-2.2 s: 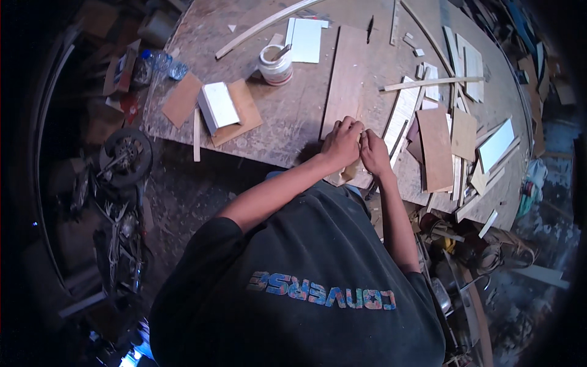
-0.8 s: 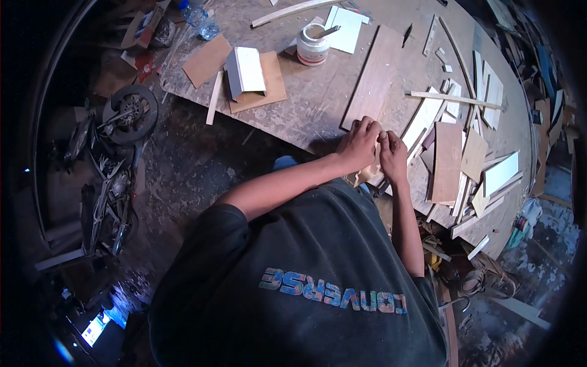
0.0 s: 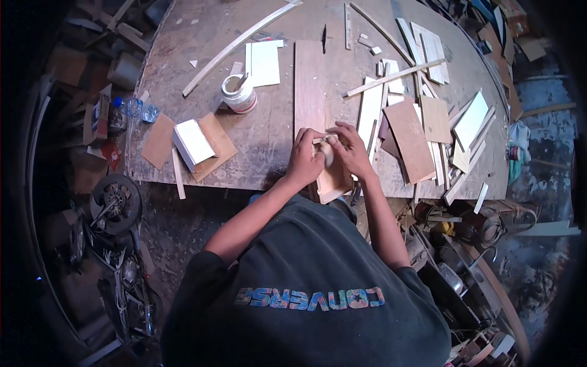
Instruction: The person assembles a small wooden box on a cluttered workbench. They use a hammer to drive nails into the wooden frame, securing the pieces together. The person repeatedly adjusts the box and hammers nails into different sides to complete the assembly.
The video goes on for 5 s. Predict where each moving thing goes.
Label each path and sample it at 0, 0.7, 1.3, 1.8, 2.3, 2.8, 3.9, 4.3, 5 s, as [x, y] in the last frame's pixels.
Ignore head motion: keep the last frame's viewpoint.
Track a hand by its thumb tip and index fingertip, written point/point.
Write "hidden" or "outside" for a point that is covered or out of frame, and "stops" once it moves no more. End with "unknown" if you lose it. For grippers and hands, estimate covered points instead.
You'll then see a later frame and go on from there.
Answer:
small open wooden box: [330, 170] [328, 168] [309, 148] [310, 144] [311, 125] [306, 120] [309, 121] [307, 119] [301, 119]
small metal tool: hidden [325, 140] [322, 130] [326, 134] [338, 127] [327, 139] [317, 150] [314, 150] [313, 150]
left hand: [316, 151]/[321, 137] [313, 148]/[317, 137] [304, 134]/[304, 114] [300, 134]/[299, 120] [303, 135]/[286, 130] [301, 121]/[294, 119] [289, 128]/[286, 129] [299, 114]/[285, 121] [291, 115]/[281, 122]
right hand: [329, 140]/[332, 129] [329, 138]/[335, 138] [326, 135]/[325, 128] [330, 138]/[327, 145] [344, 129]/[334, 136] [331, 139]/[331, 147] [318, 150]/[321, 157] [315, 150]/[318, 157] [315, 147]/[310, 157]

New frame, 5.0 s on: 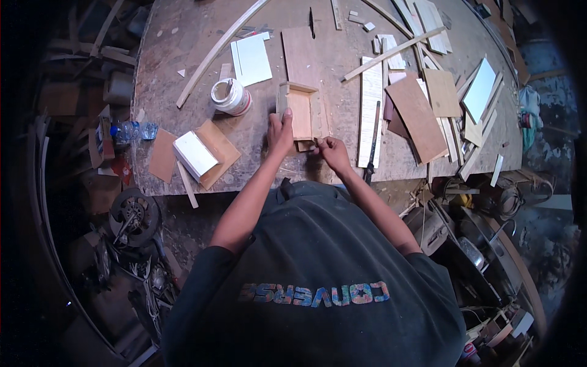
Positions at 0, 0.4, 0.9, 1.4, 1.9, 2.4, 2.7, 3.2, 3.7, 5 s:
small open wooden box: [300, 112] [297, 113] [298, 114] [296, 114] [296, 114] [295, 114] [295, 114] [295, 117] [303, 120] [305, 153]
small metal tool: [316, 141] [315, 142] [317, 136] [314, 134] [310, 137] [309, 137] [348, 127] [328, 125] [328, 131] [332, 119]
left hand: [288, 110]/[279, 118] [281, 111]/[277, 120] [283, 114]/[278, 121] [280, 114]/[280, 122] [281, 113]/[275, 119] [279, 114]/[276, 121] [282, 116]/[280, 123] [297, 135]/[286, 124] [307, 141]/[290, 127] [317, 137]/[311, 118]
right hand: [318, 138]/[315, 149] [319, 140]/[315, 149] [322, 135]/[324, 139] [318, 143]/[315, 134] [314, 143]/[312, 138] [310, 141]/[309, 137] [352, 134]/[355, 123] [329, 124]/[328, 134] [331, 130]/[331, 138] [334, 120]/[332, 122]

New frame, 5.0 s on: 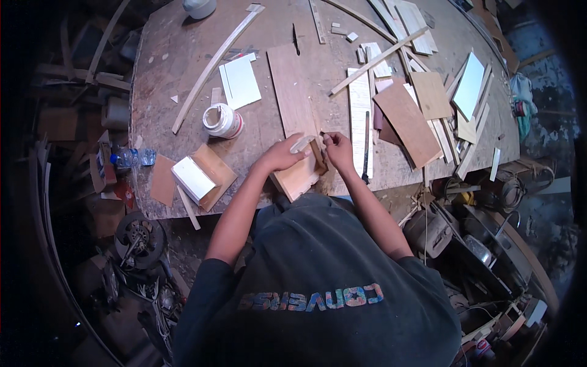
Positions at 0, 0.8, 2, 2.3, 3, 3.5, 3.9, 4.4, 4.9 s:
small metal tool: [323, 134] [309, 136] [298, 146] [298, 146] [297, 150] [295, 147] [296, 149] [302, 147] [300, 144]
left hand: [309, 153]/[302, 135] [293, 145]/[284, 126] [289, 131]/[294, 137] [286, 134]/[293, 140] [284, 141]/[291, 144] [281, 145]/[285, 147] [282, 143]/[286, 146] [284, 141]/[286, 145] [286, 141]/[290, 142]
right hand: [325, 135]/[324, 136] [313, 137]/[311, 139] [299, 148]/[301, 151] [301, 147]/[304, 150] [301, 150]/[303, 153] [297, 149]/[297, 151] [303, 148]/[302, 152] [307, 147]/[307, 149] [305, 147]/[306, 147]

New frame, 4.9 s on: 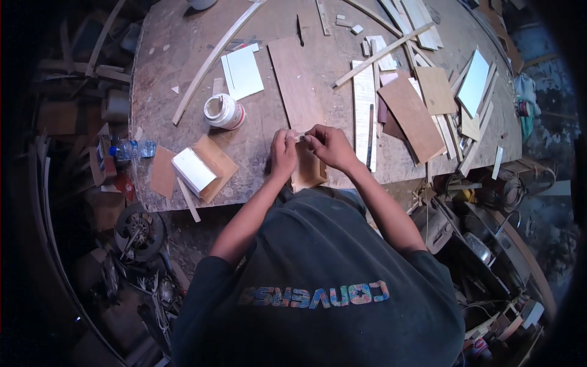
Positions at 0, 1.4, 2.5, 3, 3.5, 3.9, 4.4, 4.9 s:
small open wooden box: [307, 162] [312, 166] [313, 165] [312, 166] [317, 167] [318, 167] [315, 166] [311, 162]
small metal tool: [303, 136] [316, 144] [317, 139] [316, 141] [324, 146] [325, 145] [321, 142] [348, 128]
left hand: [289, 133]/[293, 134] [303, 140]/[302, 138] [305, 136]/[304, 134] [304, 136]/[304, 135] [313, 140]/[313, 138] [316, 141]/[316, 138] [311, 139]/[311, 135] [310, 142]/[305, 135]
right hand: [309, 139]/[309, 139] [321, 141]/[320, 146] [319, 142]/[324, 140] [317, 144]/[325, 148] [324, 148]/[329, 157] [329, 147]/[334, 144] [324, 143]/[330, 141] [343, 126]/[348, 126]

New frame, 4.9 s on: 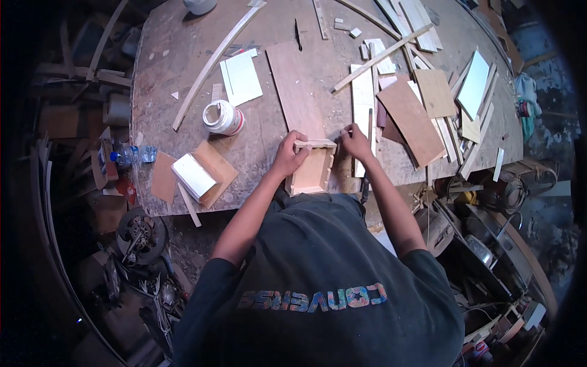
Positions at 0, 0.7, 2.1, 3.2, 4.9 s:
left hand: [308, 147]/[303, 140] [315, 152]/[314, 144] [305, 146]/[304, 141] [306, 146]/[298, 136] [281, 160]/[283, 150]
right hand: [342, 131]/[347, 130] [327, 139]/[324, 147] [319, 137]/[323, 147] [319, 141]/[321, 148] [318, 152]/[319, 140]

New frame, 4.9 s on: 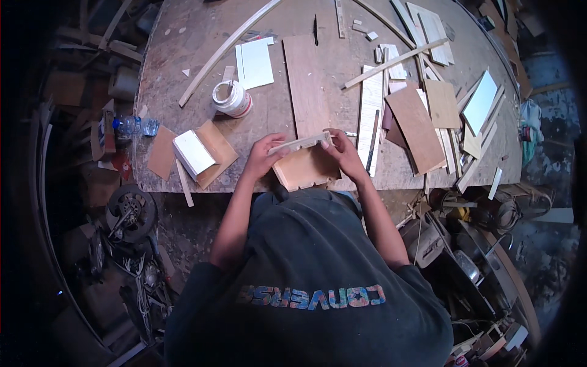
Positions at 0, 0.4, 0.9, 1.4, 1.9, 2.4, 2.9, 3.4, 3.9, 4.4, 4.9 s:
small open wooden box: [305, 162] [307, 160] [304, 159] [292, 144] [294, 140] [298, 122] [303, 111] stops
small metal tool: [351, 134] [351, 134] [351, 134] [347, 133] [340, 139] [339, 143] [327, 130] [327, 130] [325, 131] [328, 131] [321, 132]
left hand: [285, 147]/[287, 138] [281, 146]/[283, 140] [277, 136]/[280, 135] [266, 120]/[269, 128] [311, 140]/[299, 127] [318, 145]/[321, 136] [318, 136]/[319, 130] stops
right hand: [322, 143]/[324, 132] [326, 139]/[329, 132] [326, 135]/[326, 131] [351, 141]/[352, 133] [333, 142]/[339, 139] [340, 140]/[340, 138] [333, 131]/[333, 129] [331, 132]/[335, 135] [324, 144]/[329, 139] [334, 130]/[328, 137] [322, 138]/[328, 139]

